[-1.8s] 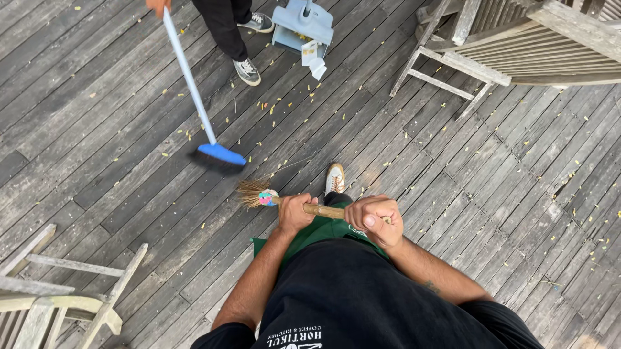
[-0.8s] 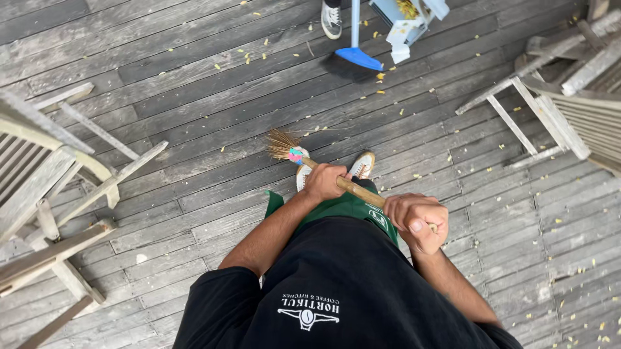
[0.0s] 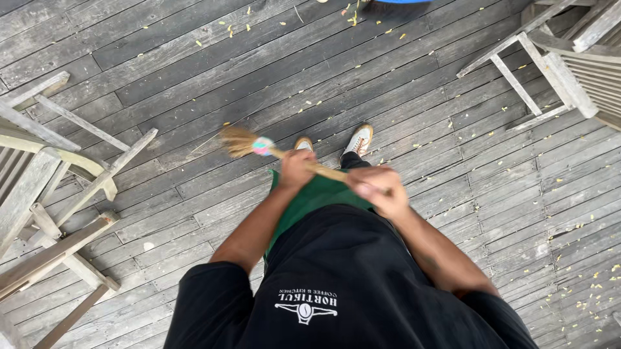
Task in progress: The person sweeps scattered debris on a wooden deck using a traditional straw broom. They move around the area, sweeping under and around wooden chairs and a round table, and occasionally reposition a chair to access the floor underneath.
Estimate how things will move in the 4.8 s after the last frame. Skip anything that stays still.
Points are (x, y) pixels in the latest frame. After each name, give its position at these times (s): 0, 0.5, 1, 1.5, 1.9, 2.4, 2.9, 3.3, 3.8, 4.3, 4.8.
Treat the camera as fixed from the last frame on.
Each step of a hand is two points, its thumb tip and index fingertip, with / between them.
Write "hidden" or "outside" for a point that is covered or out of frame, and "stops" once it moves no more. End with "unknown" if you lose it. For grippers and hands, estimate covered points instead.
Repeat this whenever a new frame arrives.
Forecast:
straw broom with wooden handle: (278, 153) (351, 126) (311, 140) (142, 78) outside outside outside outside outside outside outside
left hand: (315, 162)/(312, 164) (389, 147)/(374, 150) (369, 155)/(365, 150) (212, 100)/(207, 99) (241, 29)/(228, 30) (205, 15)/(206, 10) outside outside outside outside outside
right hand: (358, 188)/(378, 193) (391, 214)/(412, 227) (482, 209)/(486, 218) (231, 96)/(255, 101) outside outside outside outside outside outside outside

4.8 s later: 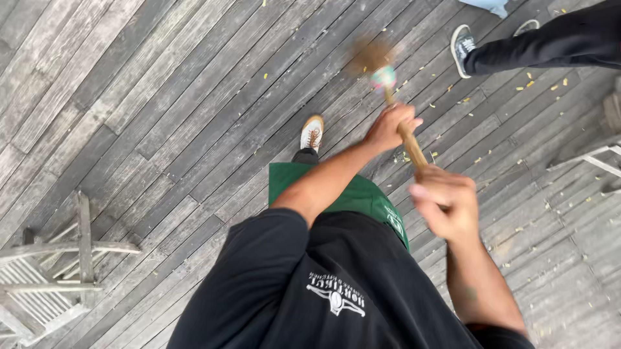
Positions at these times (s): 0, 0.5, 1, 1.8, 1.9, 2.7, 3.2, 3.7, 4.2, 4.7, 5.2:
straw broom with wooden handle: (390, 99) (293, 131) outside outside outside outside outside outside outside (414, 110) (478, 59)
left hand: (419, 123)/(404, 123) (343, 144)/(336, 146) (431, 33)/(419, 36) outside outside outside outside (424, 25)/(424, 17) outside (321, 142)/(331, 128) (388, 78)/(391, 73)
right hand: (415, 191)/(417, 196) (447, 152)/(438, 170) (448, 74)/(444, 74) outside outside outside outside outside outside (434, 19)/(381, 83) (473, 83)/(439, 101)

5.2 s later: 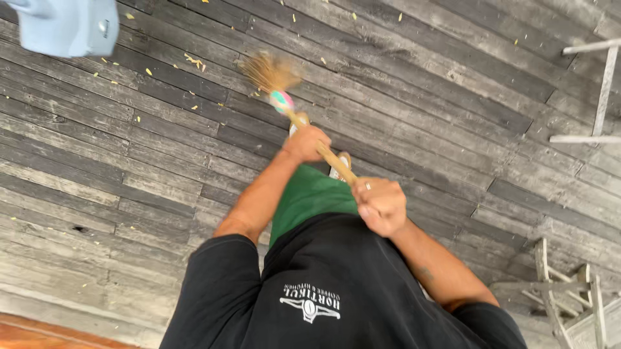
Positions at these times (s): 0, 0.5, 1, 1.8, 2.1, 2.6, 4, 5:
straw broom with wooden handle: (295, 119) (365, 83) (327, 34) outside outside outside outside outside
left hand: (327, 153)/(322, 151) (381, 140)/(368, 139) (358, 105)/(346, 105) (415, 15)/(405, 15) outside outside outside outside
right hand: (360, 201)/(379, 209) (341, 177)/(369, 192) (455, 144)/(450, 165) outside outside outside outside unknown

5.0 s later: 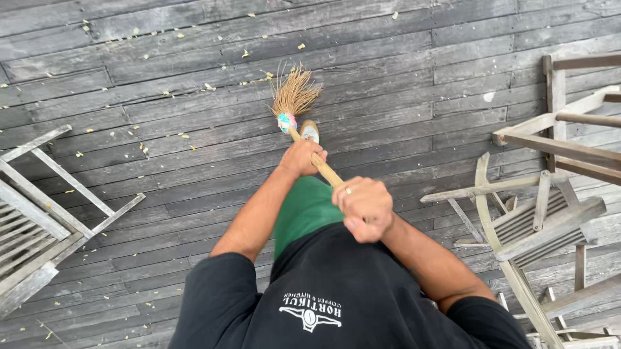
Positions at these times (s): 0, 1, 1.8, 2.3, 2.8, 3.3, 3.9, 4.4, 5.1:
straw broom with wooden handle: (295, 136) (241, 117) (401, 3) outside outside outside outside outside outside
left hand: (327, 151)/(318, 156) (288, 132)/(281, 135) (398, 66)/(396, 62) outside outside outside outside outside outside
right hand: (347, 217)/(361, 221) (343, 160)/(357, 164) (544, 30)/(536, 41) outside outside outside unknown

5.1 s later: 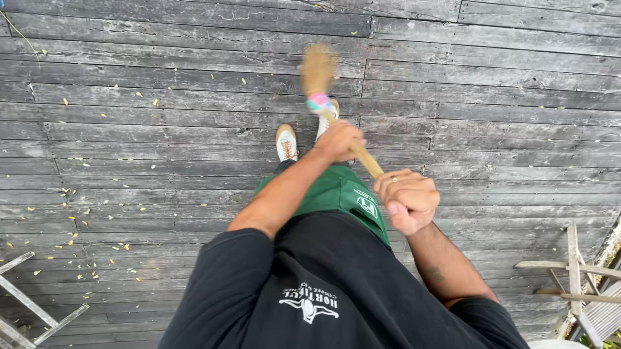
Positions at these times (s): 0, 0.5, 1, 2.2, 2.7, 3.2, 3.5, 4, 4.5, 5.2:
straw broom with wooden handle: (330, 117) (410, 46) (259, 40) outside outside outside outside outside outside outside
left hand: (365, 147)/(355, 146) (437, 94)/(420, 96) (305, 70)/(297, 75) outside outside outside outside outside outside outside
right hand: (386, 200)/(395, 208) (561, 177)/(540, 184) (411, 43)/(413, 63) outside outside unknown

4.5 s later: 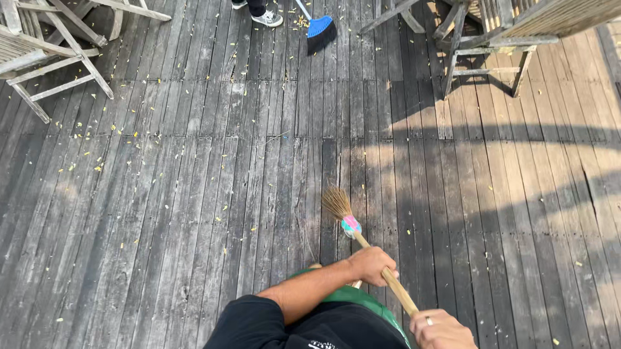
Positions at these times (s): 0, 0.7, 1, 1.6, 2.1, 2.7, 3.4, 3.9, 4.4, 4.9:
straw broom with wooden handle: (362, 241) (349, 134) (345, 96) (419, 135) (491, 208) (495, 282) (522, 228) outside outside outside
left hand: (396, 277)/(383, 274) (385, 172)/(373, 175) (380, 137)/(368, 140) (442, 189)/(442, 183) (472, 281)/(478, 276) (449, 327)/(442, 317) (476, 279)/(467, 267) outside outside/(594, 338) outside
right hand: outside/(442, 347) (427, 158)/(437, 167) (405, 79)/(417, 91) (487, 155)/(502, 161) (542, 213)/(550, 226) (505, 291)/(512, 316) (587, 288)/(555, 295) outside outside outside

